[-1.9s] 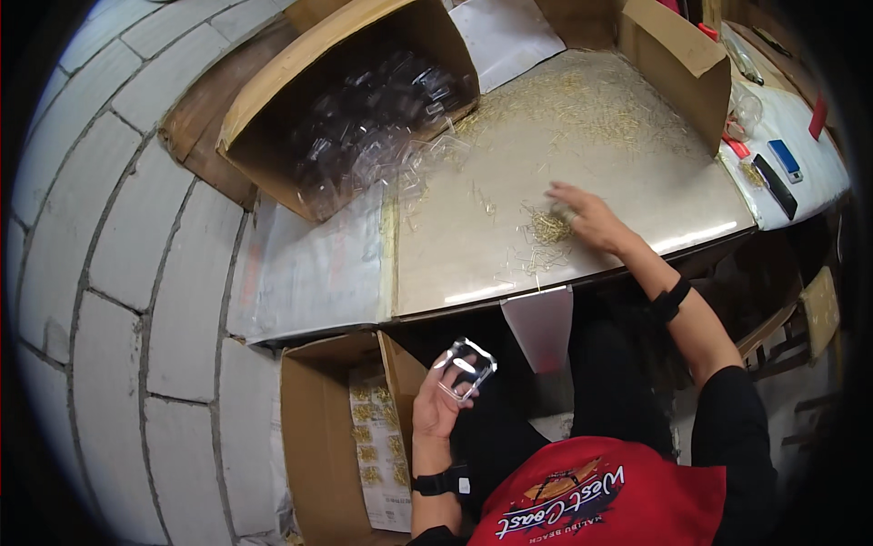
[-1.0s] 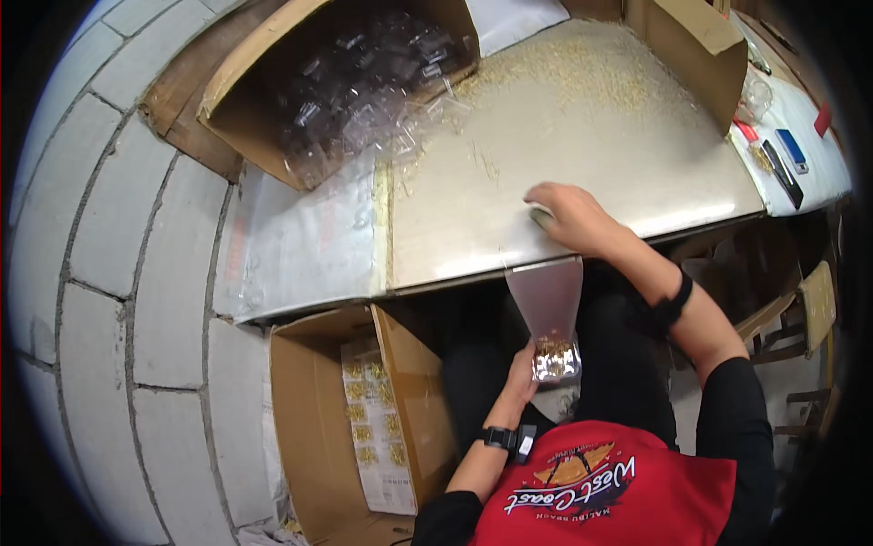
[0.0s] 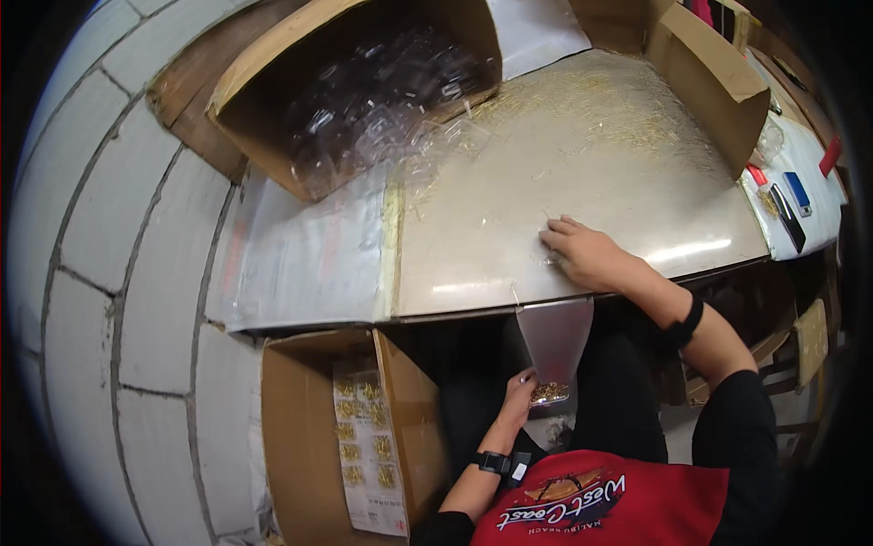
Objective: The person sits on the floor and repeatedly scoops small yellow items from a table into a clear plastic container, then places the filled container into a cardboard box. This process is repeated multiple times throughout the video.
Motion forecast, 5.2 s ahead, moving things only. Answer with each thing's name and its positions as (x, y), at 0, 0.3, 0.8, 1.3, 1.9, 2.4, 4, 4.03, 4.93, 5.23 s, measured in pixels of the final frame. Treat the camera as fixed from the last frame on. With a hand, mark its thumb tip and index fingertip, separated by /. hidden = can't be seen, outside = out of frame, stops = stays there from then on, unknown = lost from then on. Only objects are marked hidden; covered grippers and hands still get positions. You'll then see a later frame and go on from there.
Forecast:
clear plastic container: (550, 393) (551, 389) (554, 390) (541, 406) (548, 376) (547, 363) (536, 375) (536, 374) (527, 383) (513, 369)
bunch of gold paper clips: (550, 393) (552, 392) (555, 397) (549, 419) (512, 429) hidden (543, 388) (543, 387) (541, 397) (529, 383)
left hand: (539, 375)/(549, 371) (537, 369)/(550, 369) (535, 363)/(556, 366) (535, 385)/(549, 385) (526, 350)/(548, 355) (520, 351)/(546, 352) (505, 367)/(528, 350) (506, 366)/(529, 351) (509, 363)/(528, 357) (490, 349)/(509, 343)
right hand: (554, 250)/(546, 223) (531, 260)/(530, 230) (584, 373)/(576, 355) (570, 394)/(558, 371) (551, 402)/(534, 368) (547, 391)/(526, 362) (545, 416)/(546, 395) (544, 418)/(542, 400) (557, 402)/(547, 375) (582, 378)/(578, 351)

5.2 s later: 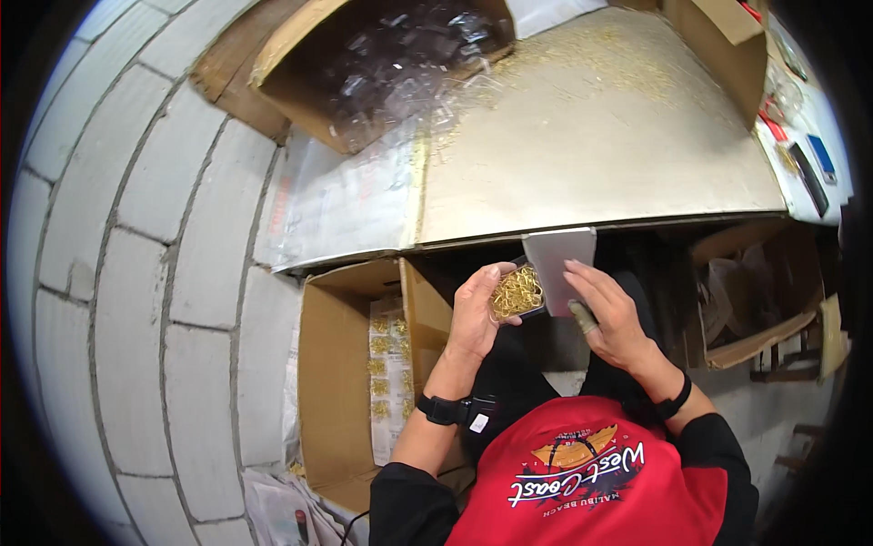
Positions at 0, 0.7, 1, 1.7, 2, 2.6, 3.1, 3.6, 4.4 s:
clear plastic container: (516, 292) (350, 415) (393, 438) (380, 424) stops
clear plastic container: hidden hidden hidden hidden hidden (434, 180) (541, 338) (571, 331) (561, 344)
bunch of gold paper clips: (516, 292) (352, 415) (396, 437) hidden hidden hidden hidden (381, 421) (381, 421)
bunch of gold paper clips: hidden hidden hidden hidden hidden (582, 165) (554, 156) (566, 286) (562, 343)
left hand: (492, 270)/(512, 268) (344, 419)/(351, 417) (391, 443)/(394, 442) (309, 347)/(310, 341) (405, 156)/(404, 161) (432, 188)/(424, 176) (531, 313)/(541, 311) (551, 307)/(568, 310) (544, 319)/(560, 328)
right hand: (579, 304)/(571, 274) (583, 288)/(566, 265) (565, 296)/(541, 280) (614, 121)/(616, 102) (608, 64)/(630, 61) (598, 163)/(593, 138) (532, 210)/(537, 180) (554, 217)/(555, 195) (581, 245)/(578, 211)

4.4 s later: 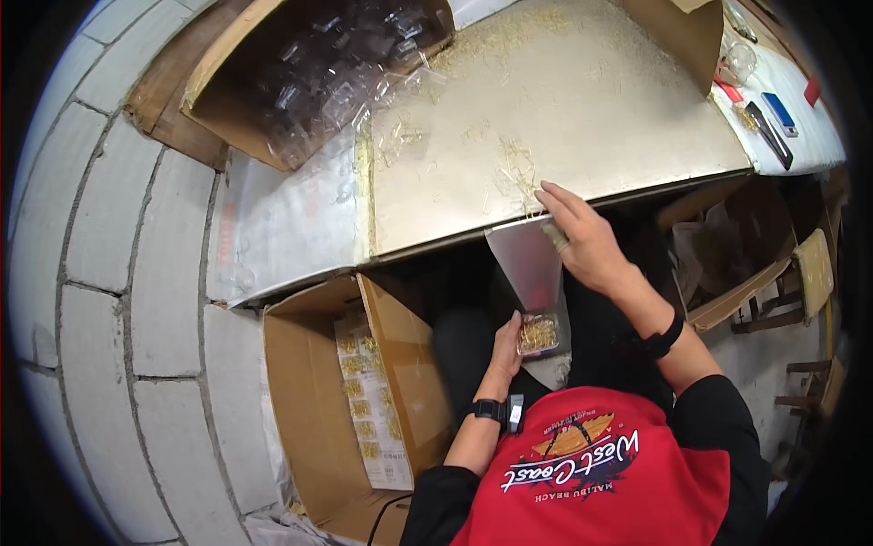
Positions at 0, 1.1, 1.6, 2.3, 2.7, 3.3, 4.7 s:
clear plastic container: (539, 334) (538, 336) (518, 333) (522, 320) (508, 327) (524, 334) (524, 341)
bunch of gold paper clips: (539, 333) (537, 336) (516, 334) (520, 320) (506, 330) (524, 336) (524, 343)
left hand: (516, 312)/(534, 318) (521, 315)/(533, 317) (498, 302)/(515, 306) (494, 299)/(512, 295) (480, 303)/(503, 298) (507, 311)/(524, 318) (517, 322)/(527, 325)
right hand: (548, 231)/(540, 196) (570, 315)/(558, 300) (526, 309)/(521, 300) (527, 320)/(518, 281) (528, 344)/(509, 311) (534, 221)/(528, 191) (563, 324)/(548, 302)

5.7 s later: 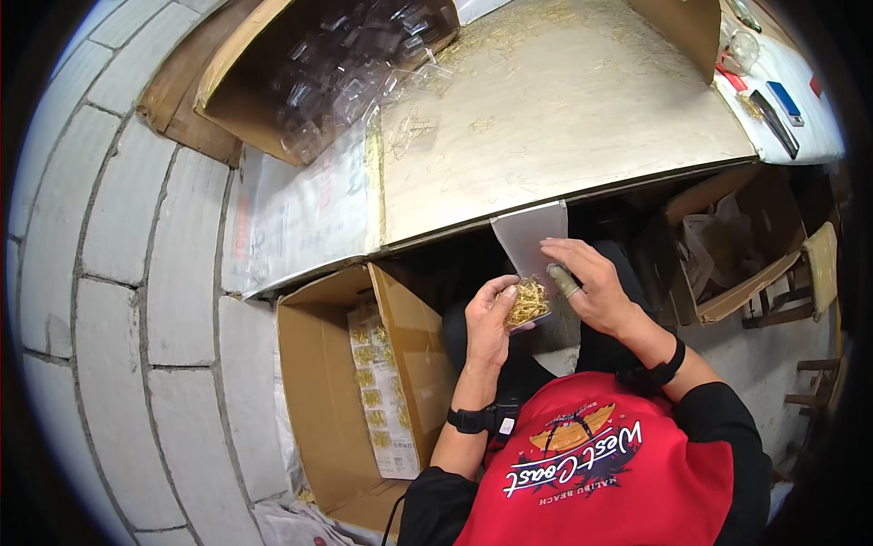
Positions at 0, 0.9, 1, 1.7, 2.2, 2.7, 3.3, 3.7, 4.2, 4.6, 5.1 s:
clear plastic container: (527, 303) (485, 298) (480, 294) (273, 416) (372, 465) (367, 462) (380, 454) stops
clear plastic container: (416, 134) (416, 134) (416, 134) (416, 134) (416, 134) (416, 134) (416, 134) (416, 134) (426, 148) (399, 134) (404, 159)
bunch of gold paper clips: (527, 303) (486, 299) (482, 295) (273, 416) (372, 465) (367, 462) (379, 453) stops
bunch of gold paper clips: hidden hidden hidden hidden hidden hidden hidden hidden (512, 80) (547, 130) (551, 123)
left hand: (507, 284)/(517, 279) (463, 279)/(484, 266) (457, 278)/(479, 266) (291, 409)/(300, 396) (396, 473)/(396, 465) (389, 474)/(390, 471) (387, 465)/(381, 471) (305, 373)/(302, 372) (410, 150)/(400, 150) (400, 151)/(389, 148) (393, 163)/(390, 167)
right hand: (555, 278)/(549, 252) (519, 320)/(498, 281) (519, 318)/(499, 277) (545, 293)/(518, 273) (531, 304)/(501, 295) (543, 314)/(519, 303) (548, 279)/(530, 262) (572, 51)/(578, 43) (522, 94)/(520, 71) (579, 123)/(571, 101) (574, 147)/(567, 128)

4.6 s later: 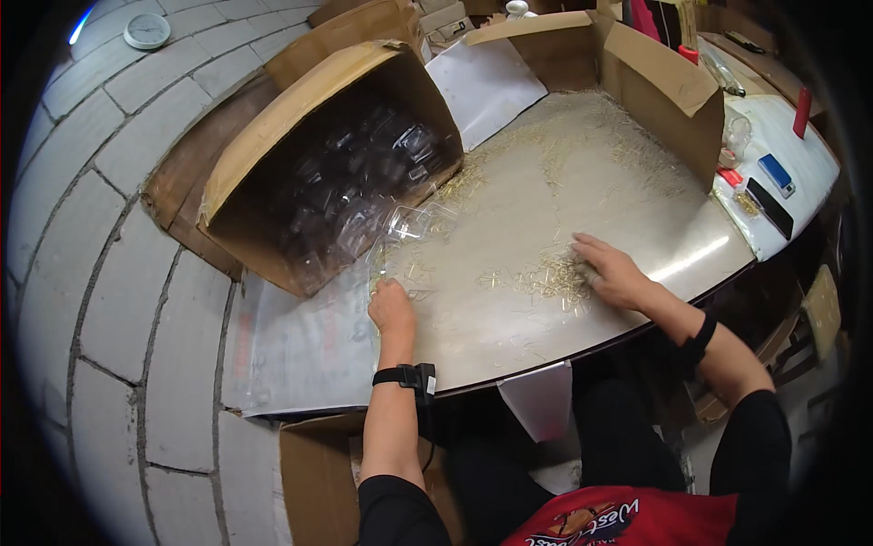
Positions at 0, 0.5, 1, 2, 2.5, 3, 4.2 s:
clear plastic container: (406, 280) (413, 318) (511, 429) (556, 445) (555, 447) (546, 463) (496, 456)
bunch of gold paper clips: (554, 278) (561, 283) (567, 279) (520, 399) (553, 447) (544, 469) (495, 458)
left hand: (407, 293)/(395, 290) (401, 314)/(398, 318) (471, 413)/(490, 398) (534, 421)/(553, 418) (527, 428)/(548, 425) (526, 435)/(551, 438) (484, 441)/(497, 437)
right hand: (586, 270)/(578, 245) (583, 306)/(576, 287) (521, 396)/(515, 379) (526, 388)/(519, 361) (585, 440)/(566, 422) (561, 465)/(538, 454) (421, 351)/(409, 337)

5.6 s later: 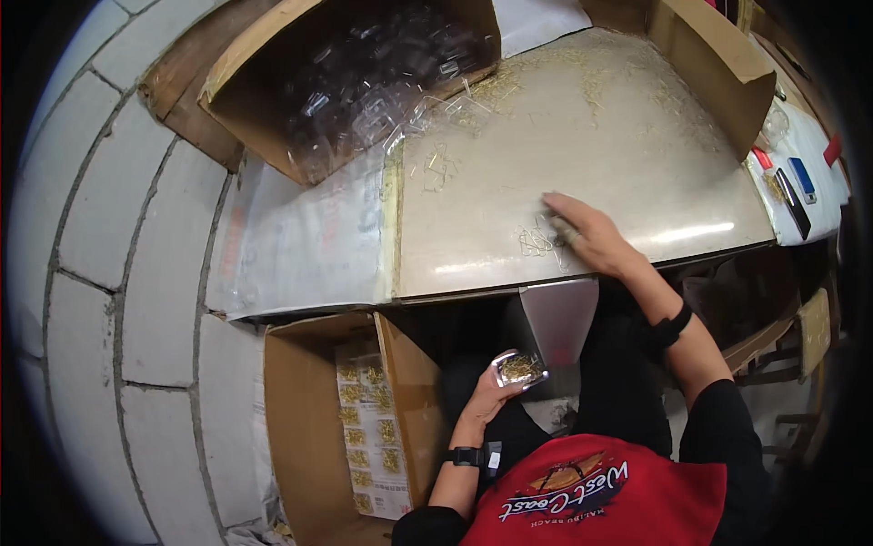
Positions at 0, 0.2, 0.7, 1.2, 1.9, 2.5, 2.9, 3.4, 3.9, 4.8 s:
clear plastic container: (520, 370) (536, 372) (555, 386) (538, 374) (543, 375) (540, 370) (542, 374) (537, 367) (529, 365) (522, 377)
bunch of gold paper clips: (518, 370) (536, 372) (555, 386) (530, 379) (539, 376) (540, 370) (542, 374) (533, 371) (526, 367) (521, 377)
left hand: (524, 387)/(517, 352) (525, 356)/(537, 348) (536, 360)/(555, 364) (509, 348)/(533, 349) (523, 350)/(539, 340) (501, 351)/(532, 342) (520, 355)/(532, 346) (513, 376)/(531, 339) (521, 380)/(526, 341) (493, 356)/(517, 344)
right hand: (554, 230)/(542, 209) (522, 276)/(512, 248) (595, 369)/(586, 353) (541, 406)/(536, 372) (554, 388)/(544, 363) (559, 394)/(560, 355) (542, 390)/(542, 347) (544, 395)/(536, 361) (539, 394)/(532, 359) (538, 401)/(530, 362)

